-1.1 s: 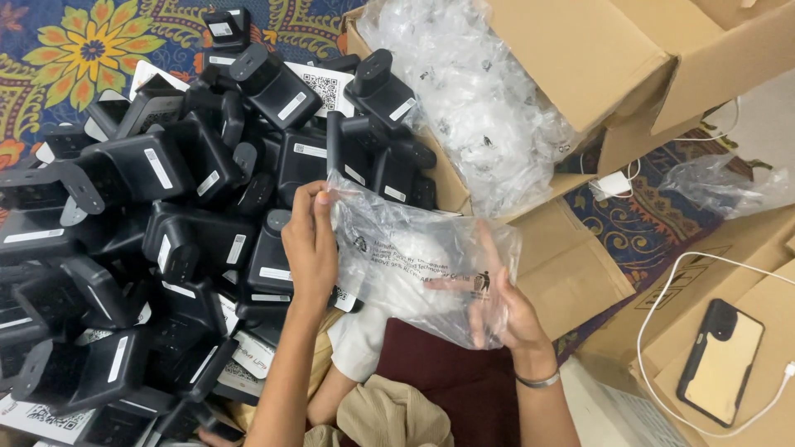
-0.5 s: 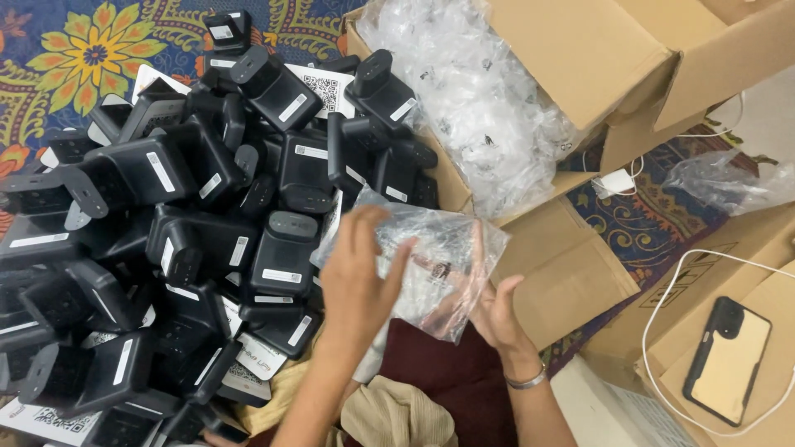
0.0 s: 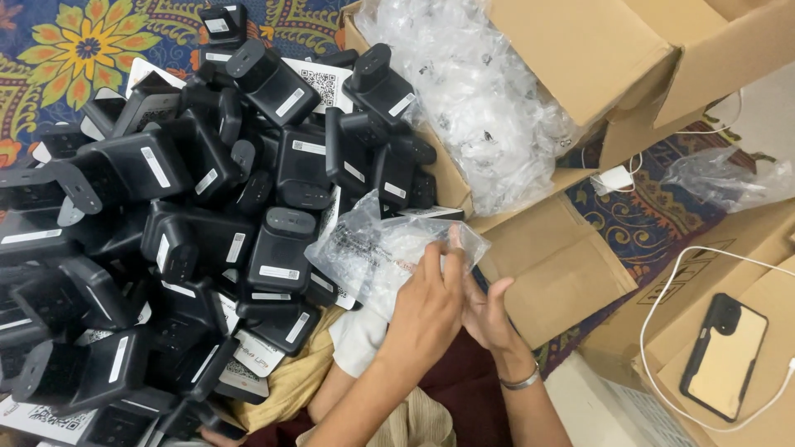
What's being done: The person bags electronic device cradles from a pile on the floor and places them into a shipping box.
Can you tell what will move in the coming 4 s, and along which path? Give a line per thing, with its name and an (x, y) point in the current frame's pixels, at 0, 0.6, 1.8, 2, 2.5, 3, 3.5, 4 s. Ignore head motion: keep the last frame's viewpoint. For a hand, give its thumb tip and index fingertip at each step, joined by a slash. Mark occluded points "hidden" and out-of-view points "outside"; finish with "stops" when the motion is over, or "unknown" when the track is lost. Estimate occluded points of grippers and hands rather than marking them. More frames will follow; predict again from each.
clear plastic bag with printed warning: (388, 255) (357, 247) (282, 260) (220, 260) (362, 275) (359, 280) (324, 290) (362, 281)
black device cradle with white QR code face: hidden (420, 222) (459, 217) (452, 226) (458, 257) (425, 279) (392, 284) (372, 283)
left hand: (457, 296)/(456, 256) (310, 265)/(320, 259) (195, 253)/(189, 216) (115, 289)/(94, 243) (320, 274)/(326, 223) (331, 284)/(342, 238) (378, 312)/(392, 242) (405, 319)/(418, 248)
right hand: (512, 278)/(449, 250) (404, 222)/(405, 205) (512, 212)/(491, 201) (509, 218)/(488, 212) (513, 230)/(490, 217) (469, 254)/(449, 259) (434, 276)/(423, 261) (424, 292)/(420, 253)

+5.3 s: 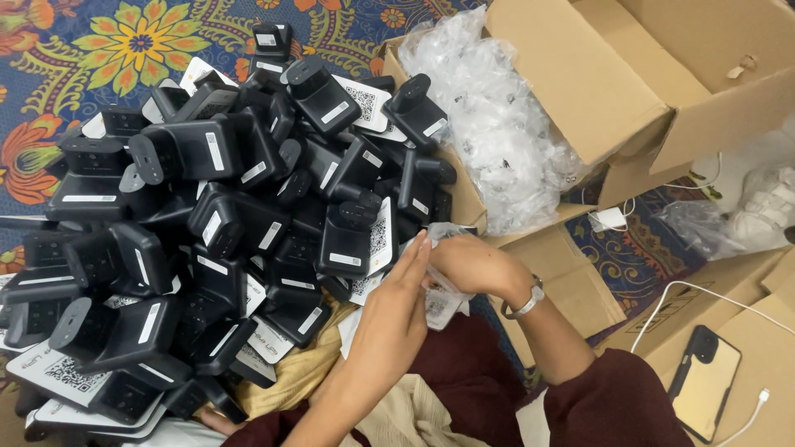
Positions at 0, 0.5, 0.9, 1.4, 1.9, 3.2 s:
clear plastic bag with printed warning: (437, 279) (426, 282) (423, 280) (424, 272) (426, 256) (423, 268)
black device cradle with white QR code face: (437, 302) (420, 304) (413, 299) (417, 303) (421, 286) (418, 286)
left hand: (416, 291)/(425, 237) (381, 262)/(404, 241) (383, 255)/(398, 245) (374, 246)/(373, 239) (370, 209)/(362, 206) (426, 245)/(441, 243)
right hand: (433, 275)/(434, 274) (424, 290)/(416, 272) (444, 294)/(449, 297) (473, 289)/(476, 278) (498, 235)/(492, 233) (433, 238)/(424, 232)

